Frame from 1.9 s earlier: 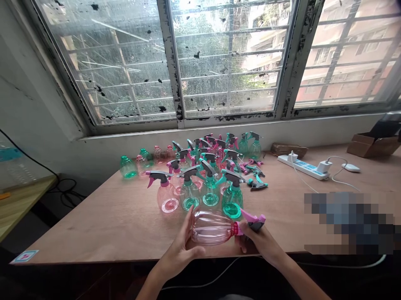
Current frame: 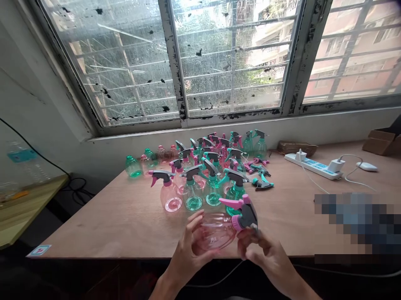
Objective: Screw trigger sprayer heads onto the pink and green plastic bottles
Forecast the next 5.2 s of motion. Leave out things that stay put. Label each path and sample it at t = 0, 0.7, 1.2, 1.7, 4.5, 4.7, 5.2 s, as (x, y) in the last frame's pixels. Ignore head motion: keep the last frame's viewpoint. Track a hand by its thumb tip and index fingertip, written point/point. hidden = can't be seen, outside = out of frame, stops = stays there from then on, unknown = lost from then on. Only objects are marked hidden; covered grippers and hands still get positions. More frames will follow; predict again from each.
pink plastic bottle: (214, 232) (210, 221) (210, 211) hidden (200, 204) stops
pink and grey trigger sprayer: (244, 212) (205, 191) (206, 183) hidden (195, 179) stops
pink plastic bottle: (147, 164) (147, 164) (147, 164) (147, 164) (211, 243) (219, 247) (225, 237)
pink and grey trigger sprayer: hidden hidden hidden hidden (342, 233) (307, 236) (263, 224)
green spray bottle with trigger: (234, 195) (234, 195) (229, 197) (225, 196) stops
left hand: (216, 252)/(205, 218) (208, 231)/(199, 209) (206, 219)/(186, 197) unknown
right hand: (243, 243)/(239, 245) (242, 221)/(241, 221) (236, 220)/(234, 200) (229, 227)/(230, 202) (379, 225)/(318, 206) (334, 222)/(298, 223) (276, 209)/(257, 218)

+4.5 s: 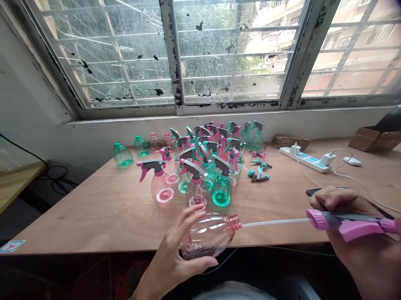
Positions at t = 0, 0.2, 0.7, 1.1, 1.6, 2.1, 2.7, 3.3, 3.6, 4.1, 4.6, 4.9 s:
pink plastic bottle: (210, 235) (217, 239) (222, 228) (221, 222) (221, 226) (222, 224) (225, 223) (225, 228) (226, 223) (224, 225) (225, 222) (224, 230)
pink and grey trigger sprayer: (348, 224) (315, 227) (262, 215) (256, 213) (261, 216) (265, 215) (267, 216) (268, 217) (267, 212) (265, 214) (265, 212) (265, 220)
left hand: (216, 262)/(210, 214) (225, 271)/(217, 218) (231, 248)/(221, 210) (230, 234)/(210, 197) (228, 239)/(215, 208) (222, 227)/(215, 207) (217, 223)/(209, 198) (214, 225)/(208, 200) (228, 245)/(203, 195) (228, 246)/(205, 195) (225, 242)/(207, 196) (212, 223)/(207, 198)
right hand: (388, 217)/(324, 197) (347, 214)/(303, 215) (276, 200)/(255, 209) (270, 206)/(249, 207) (250, 229)/(243, 216) (251, 224)/(246, 215) (251, 222)/(248, 216) (251, 222)/(248, 219) (251, 217)/(250, 218) (251, 219)/(244, 213) (251, 217)/(246, 212) (249, 227)/(244, 220)

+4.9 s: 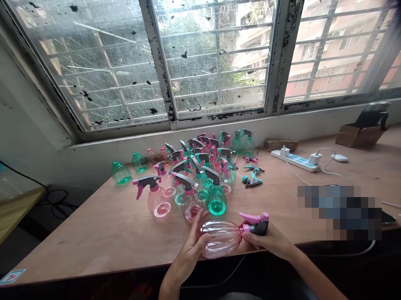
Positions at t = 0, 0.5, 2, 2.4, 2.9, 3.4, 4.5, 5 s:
pink plastic bottle: (221, 239) (220, 237) (219, 237) (222, 235) (222, 236) (221, 232) (222, 228) (226, 239)
left hand: (206, 233)/(203, 209) (210, 237)/(201, 208) (209, 232)/(209, 217) (224, 263)/(206, 209) (225, 262)/(202, 207) (221, 252)/(201, 208) (215, 244)/(205, 209) (211, 262)/(206, 226)
right hand: (243, 234)/(239, 227) (242, 233)/(237, 224) (243, 232)/(237, 222) (245, 224)/(244, 228) (245, 224)/(245, 228) (243, 224)/(241, 227) (245, 219)/(247, 231) (249, 221)/(251, 239)

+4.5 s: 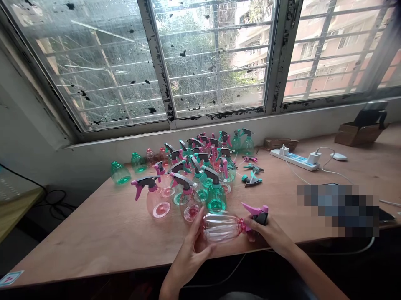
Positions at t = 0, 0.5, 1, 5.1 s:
pink plastic bottle: (221, 227) (225, 238) (211, 258) (206, 207)
pink and grey trigger sprayer: (258, 217) (259, 220) (264, 249) (201, 186)
green plastic bottle: (138, 163) (138, 163) (138, 163) (124, 197)
left hand: (215, 244)/(204, 209) (211, 262)/(205, 225) (205, 269)/(195, 226) (140, 195)/(123, 195)
right hand: (244, 219)/(247, 230) (249, 220)/(250, 238) (243, 257)/(236, 246) (251, 167)/(257, 165)

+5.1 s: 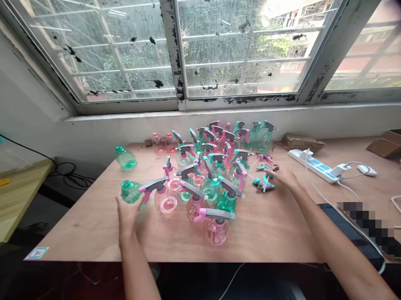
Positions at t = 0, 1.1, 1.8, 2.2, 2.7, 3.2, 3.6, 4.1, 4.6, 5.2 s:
green plastic bottle: (132, 193) outside (244, 295) (229, 276) (224, 261) (224, 242) (222, 236) (225, 244) stops
teal and grey trigger sprayer: (267, 169) (386, 217) (341, 263) (275, 256) (266, 248) (264, 236) (265, 243) (266, 238) stops
left hand: (147, 190)/(130, 189) outside/(199, 276) outside/(226, 253) outside/(212, 245) (221, 295)/(212, 232) (220, 271)/(213, 221) (215, 254)/(208, 217) (221, 272)/(211, 216) (220, 265)/(215, 223) (221, 271)/(211, 216)
right hand: (265, 169)/(271, 166) (348, 229)/outside (299, 268)/(322, 237) (260, 270)/(262, 250) (250, 261)/(246, 242) (249, 242)/(246, 233) (248, 249)/(245, 238) (250, 245)/(246, 236) (250, 247)/(248, 241) (250, 246)/(248, 239)

